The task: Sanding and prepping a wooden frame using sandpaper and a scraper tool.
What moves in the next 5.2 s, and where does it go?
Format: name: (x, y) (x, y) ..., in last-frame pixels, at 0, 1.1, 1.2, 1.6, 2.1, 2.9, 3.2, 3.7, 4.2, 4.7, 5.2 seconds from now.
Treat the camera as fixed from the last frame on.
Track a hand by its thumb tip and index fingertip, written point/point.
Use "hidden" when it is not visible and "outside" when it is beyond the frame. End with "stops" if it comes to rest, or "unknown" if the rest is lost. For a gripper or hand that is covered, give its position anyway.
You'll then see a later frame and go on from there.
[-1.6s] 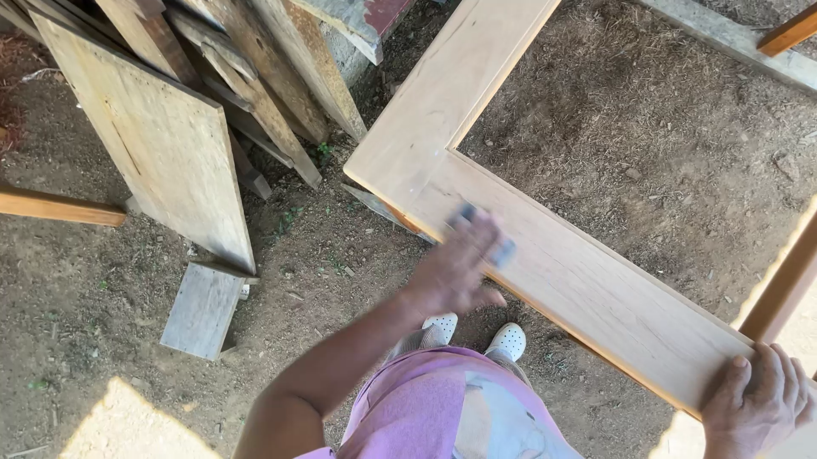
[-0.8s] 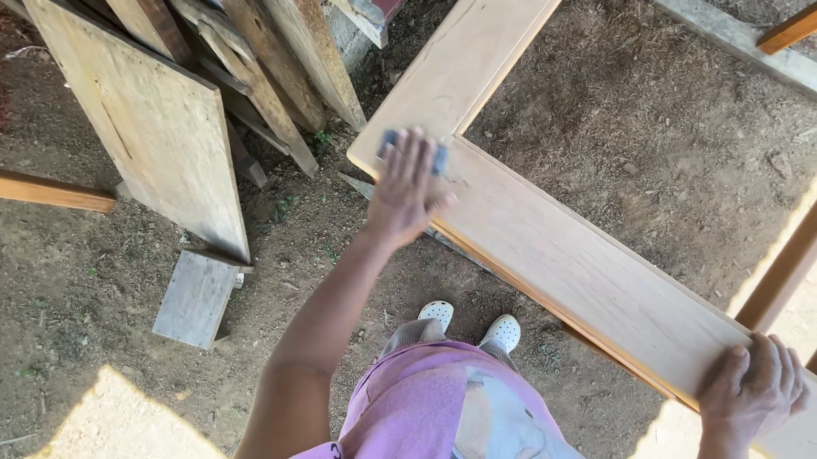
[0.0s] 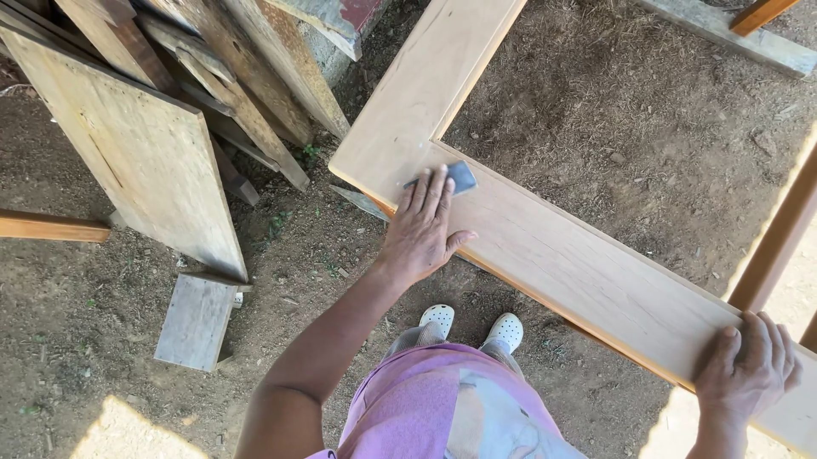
folded gray sandpaper: (449, 180) (529, 211) (513, 200) (440, 151) (497, 183) (631, 261) (614, 256) (604, 267) (638, 290) (467, 187) (439, 152)
left hand: (474, 235)/(453, 181) (532, 290)/(523, 213) (515, 276)/(508, 201) (483, 214)/(446, 153) (528, 239)/(488, 181) (643, 329)/(618, 252) (660, 326)/(607, 247) (618, 336)/(603, 264) (641, 366)/(631, 286) (484, 257)/(467, 187) (451, 221)/(442, 156)
right hand: (736, 339)/(742, 329) (736, 346)/(739, 335) (733, 343)/(739, 329) (739, 327)/(752, 319) (794, 430)/outside outside outside outside outside (677, 354)/(717, 342) (656, 324)/(696, 313)

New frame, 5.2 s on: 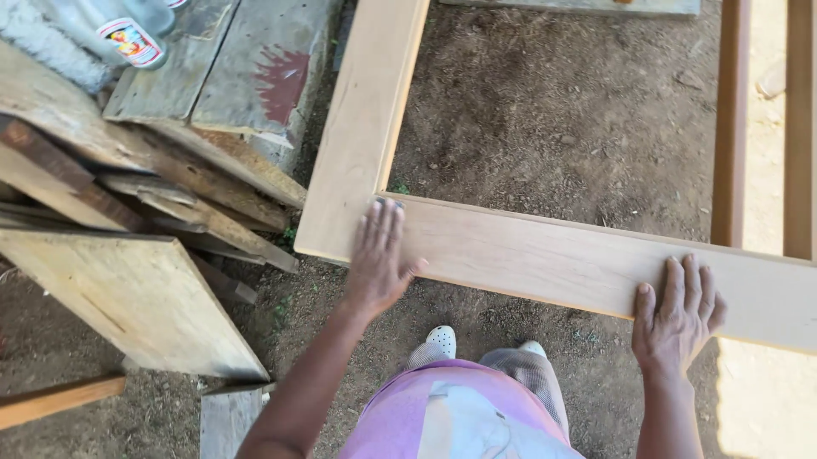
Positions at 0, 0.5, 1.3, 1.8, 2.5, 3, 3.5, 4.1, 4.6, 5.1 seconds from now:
folded gray sandpaper: (388, 204) (445, 240) (417, 181) (416, 184) (629, 215) (796, 238) (789, 240) (814, 242) (800, 241) (707, 224)
left hand: (422, 260)/(393, 206) (443, 263)/(425, 230) (409, 178)/(409, 172) (409, 183)/(411, 177) (617, 215)/(618, 206) (780, 235)/(775, 231) (770, 238)/(770, 232) (791, 232)/(795, 230) (775, 239)/(780, 234) (692, 219)/(692, 218)
right hand: (645, 286)/(677, 261) (722, 273)/(743, 257) (736, 254)/(748, 246) (733, 256)/(737, 254) (757, 251)/(777, 234) outside outside stops

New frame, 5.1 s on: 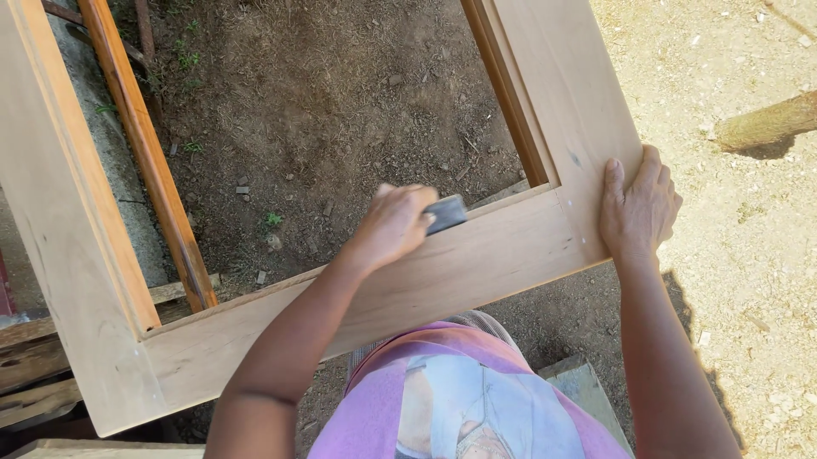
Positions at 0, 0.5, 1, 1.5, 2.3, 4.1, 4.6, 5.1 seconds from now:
folded gray sandpaper: (444, 214) (489, 196) (454, 209) (534, 179) (523, 181) (193, 310) (177, 314) (185, 310)
left hand: (429, 216)/(429, 215) (474, 200)/(474, 197) (444, 212)/(447, 204) (519, 181)/(516, 176) (503, 187)/(504, 184) (183, 310)/(182, 305) (169, 313)/(166, 316) (177, 317)/(169, 317)

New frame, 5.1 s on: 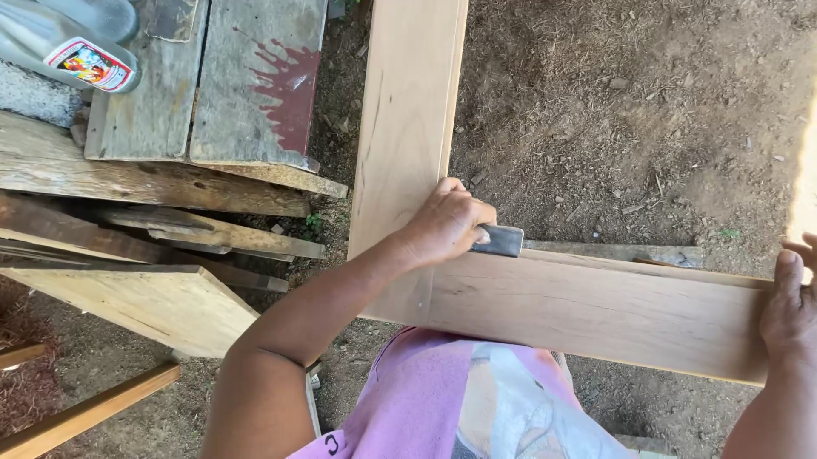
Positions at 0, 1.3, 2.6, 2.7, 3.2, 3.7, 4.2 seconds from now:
folded gray sandpaper: (499, 240) (484, 217) (472, 186) (470, 185) (470, 196) (456, 188) (458, 182)
left hand: (483, 242)/(477, 238) (469, 214)/(463, 215) (462, 201)/(461, 199) (459, 201)/(457, 198) (455, 211)/(454, 210) (450, 210)/(450, 208) (450, 207)/(455, 196)
right hand: (785, 253)/(793, 244) (792, 258)/(798, 251) (797, 252)/(805, 243) (798, 249)/(806, 240) (793, 254)/(801, 247) (797, 249)/(807, 240) (802, 247)/(814, 239)

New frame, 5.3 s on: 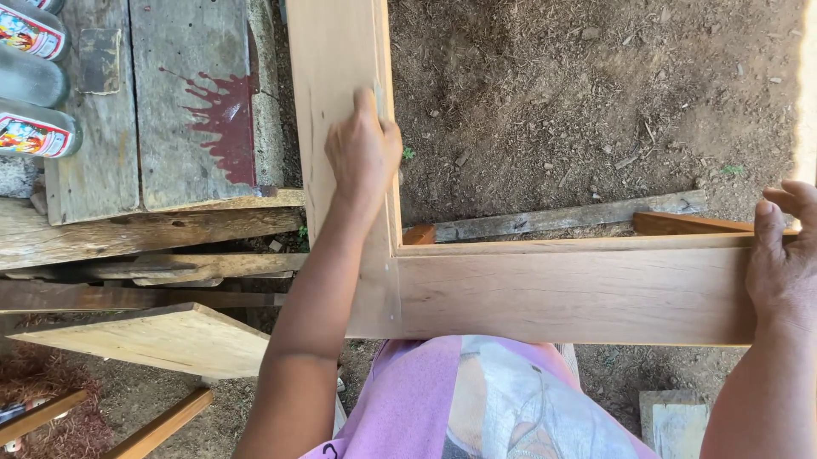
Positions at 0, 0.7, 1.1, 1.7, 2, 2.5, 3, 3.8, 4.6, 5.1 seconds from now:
folded gray sandpaper: (378, 99) (385, 131) (389, 149) (386, 98) hidden hidden hidden (391, 135) (394, 195) (373, 144)
left hand: (379, 120)/(371, 106) (376, 29)/(377, 5) (389, 170)/(382, 148) (387, 127)/(379, 101) (382, 26)/outside (391, 138)/(381, 109) (391, 86)/(385, 60) (389, 166)/(385, 139) (394, 222)/(390, 199) (381, 176)/(367, 150)
right hand: (763, 203)/(786, 186) (771, 208)/(778, 204) (757, 220)/(760, 212) (762, 216)/(761, 213) (767, 220)/(765, 216) (763, 212)/(766, 215) (763, 208)/(765, 205) (763, 216)/(763, 215) (757, 215)/(756, 209) (748, 210)/(749, 204)

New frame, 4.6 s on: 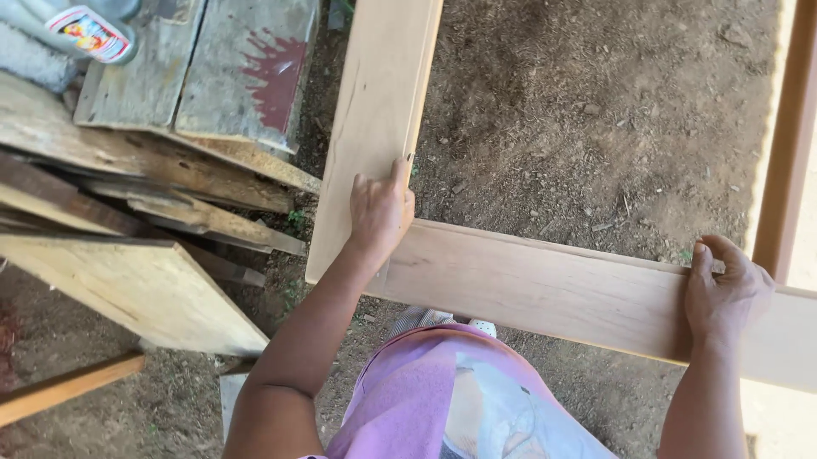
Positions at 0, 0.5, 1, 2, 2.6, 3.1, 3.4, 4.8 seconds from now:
folded gray sandpaper: (408, 163) (403, 115) (539, 291) (415, 241) (365, 245) (352, 192) (379, 21) (367, 100)
left hand: (402, 188)/(404, 166) (401, 145)/(396, 119) (543, 353)/(517, 282) (447, 301)/(412, 245) (389, 295)/(355, 246) (360, 258)/(345, 193) (391, 78)/(377, 17) (372, 174)/(364, 99)
right hand: (700, 254)/(700, 250) (693, 246)/(695, 244) (692, 243)/(694, 239) (691, 242)/(688, 240) (682, 240)/(687, 233) (516, 222)/(532, 211) (524, 213)/(538, 211) unknown

